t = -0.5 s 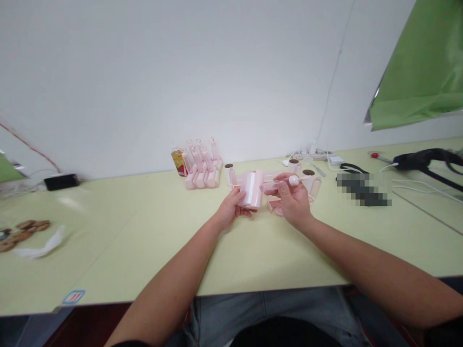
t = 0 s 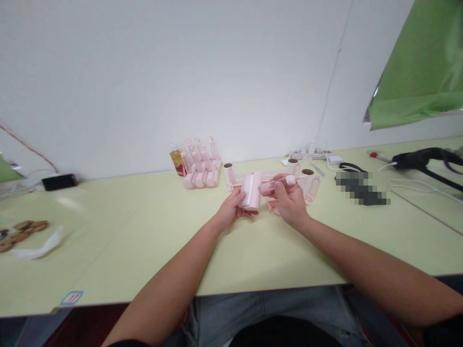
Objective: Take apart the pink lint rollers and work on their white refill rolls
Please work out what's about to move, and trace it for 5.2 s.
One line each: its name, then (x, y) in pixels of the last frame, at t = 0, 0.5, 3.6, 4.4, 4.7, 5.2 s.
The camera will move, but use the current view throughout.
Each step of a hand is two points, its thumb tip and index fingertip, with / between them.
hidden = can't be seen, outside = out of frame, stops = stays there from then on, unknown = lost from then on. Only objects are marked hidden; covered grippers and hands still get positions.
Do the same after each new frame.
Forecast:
pink lint roller with handle: (263, 190) (259, 187) (265, 151) stops
translucent pink roller cover: (248, 191) (248, 191) (265, 157) stops
left hand: (247, 193)/(251, 189) (241, 188)/(251, 196) (267, 212)/(268, 213) (265, 209)/(266, 209) stops
right hand: (277, 182)/(275, 179) (264, 186)/(268, 178) unknown

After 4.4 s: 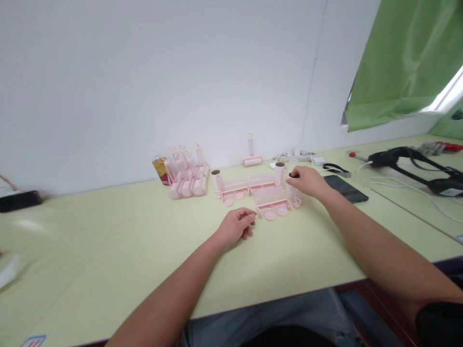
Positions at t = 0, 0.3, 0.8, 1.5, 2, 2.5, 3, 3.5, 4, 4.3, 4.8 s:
white refill roll: (292, 186) (293, 185) (294, 184) (262, 194) (232, 210) (243, 218) (247, 220) stops
round pink end cap: (270, 215) (270, 215) (270, 215) (270, 215) (270, 215) (272, 220) (274, 222) (274, 225) (275, 223) (276, 209) (257, 209)
left hand: (256, 217)/(257, 217) (256, 217)/(257, 217) (256, 216)/(256, 217) (253, 210)/(256, 211) (230, 196)/(236, 196) (248, 208)/(247, 205) (255, 213)/(251, 210) (257, 215)/(252, 211) (257, 215)/(252, 212) (258, 218)/(254, 213) (261, 222)/(256, 215)
right hand: (289, 180)/(293, 179) (290, 180)/(292, 177) (292, 180)/(293, 173) (276, 197)/(283, 187) (270, 215)/(270, 214) (275, 222)/(271, 218) (277, 224)/(273, 225) (276, 229)/(273, 223) (280, 227)/(275, 227) (275, 215)/(276, 214) (260, 221)/(266, 218)

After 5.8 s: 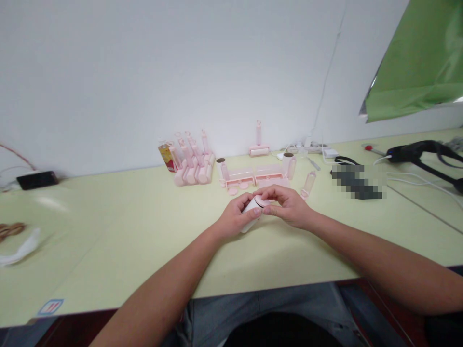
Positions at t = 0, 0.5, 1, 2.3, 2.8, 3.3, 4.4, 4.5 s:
right hand: (262, 211)/(264, 203) (262, 212)/(260, 203) (262, 210)/(255, 200) (262, 210)/(253, 199) (263, 213)/(253, 197) (262, 212)/(254, 198) (262, 211)/(262, 201) (262, 212)/(262, 202)

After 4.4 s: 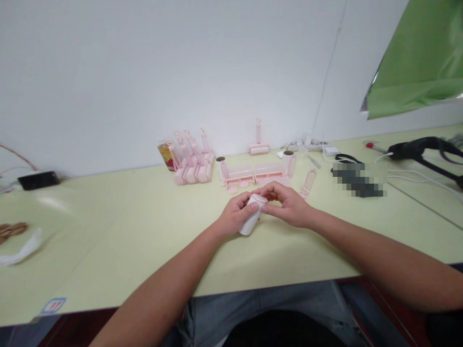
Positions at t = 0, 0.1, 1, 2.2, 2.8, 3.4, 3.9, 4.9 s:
left hand: (259, 205)/(261, 203) (259, 205)/(261, 203) (260, 206)/(260, 204) (258, 202)/(260, 202) (251, 194)/(258, 200) (251, 193)/(258, 198) (251, 191)/(253, 189) (251, 192)/(242, 198)
right hand: (262, 210)/(261, 200) (262, 210)/(262, 201) (262, 210)/(261, 201) (262, 208)/(260, 203) (262, 207)/(254, 194) (262, 207)/(253, 193) (280, 181)/(277, 181) (286, 210)/(286, 207)

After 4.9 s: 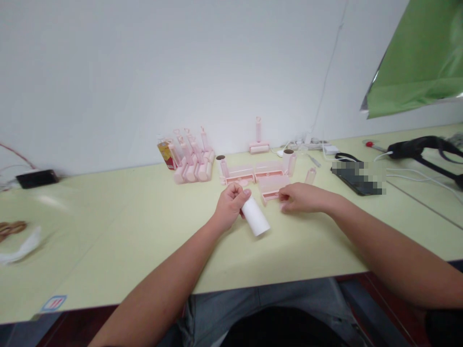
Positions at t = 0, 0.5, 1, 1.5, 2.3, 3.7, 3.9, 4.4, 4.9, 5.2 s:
white refill roll: (254, 215) (253, 213) (249, 200) (247, 195) (241, 186) (244, 193) (245, 193) (246, 194) (249, 196) (252, 198)
round pink end cap: (285, 202) (278, 209) (273, 197) (265, 215) hidden (260, 195) (261, 195) (261, 193) (263, 191) (263, 188)
left hand: (251, 190)/(242, 196) (248, 188)/(241, 196) (238, 180)/(236, 185) (235, 181)/(240, 186) (226, 178)/(230, 182) (230, 181)/(234, 186) (231, 182)/(235, 186) (234, 182)/(238, 188) (243, 186)/(246, 194) (247, 188)/(253, 202)
right hand: (286, 209)/(285, 205) (284, 214)/(276, 211) (276, 204)/(268, 198) (273, 202)/(278, 203) (256, 230)/(248, 230) (263, 202)/(261, 196) (264, 202)/(261, 197) (265, 200)/(262, 194) (265, 197)/(264, 190) (268, 193)/(266, 187)

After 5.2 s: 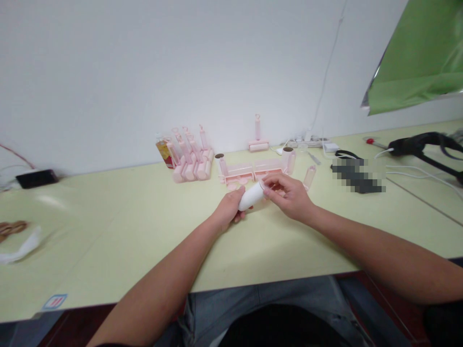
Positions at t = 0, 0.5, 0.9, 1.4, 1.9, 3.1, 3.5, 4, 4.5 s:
pink roller housing frame: hidden hidden hidden hidden hidden (272, 206) (286, 220) (263, 214) (263, 209)
left hand: (246, 186)/(252, 201) (249, 190)/(257, 213) (250, 189)/(259, 211) (250, 190)/(259, 212) (250, 189)/(258, 209) (247, 187)/(252, 199) (248, 187)/(252, 200) (246, 185)/(252, 202) (249, 188)/(254, 208)
right hand: (267, 191)/(264, 186) (264, 196)/(260, 186) (262, 199)/(257, 184) (263, 199)/(256, 184) (263, 205)/(251, 182) (273, 206)/(273, 204) (272, 202)/(266, 204) (265, 201)/(267, 199) (265, 186)/(266, 196)

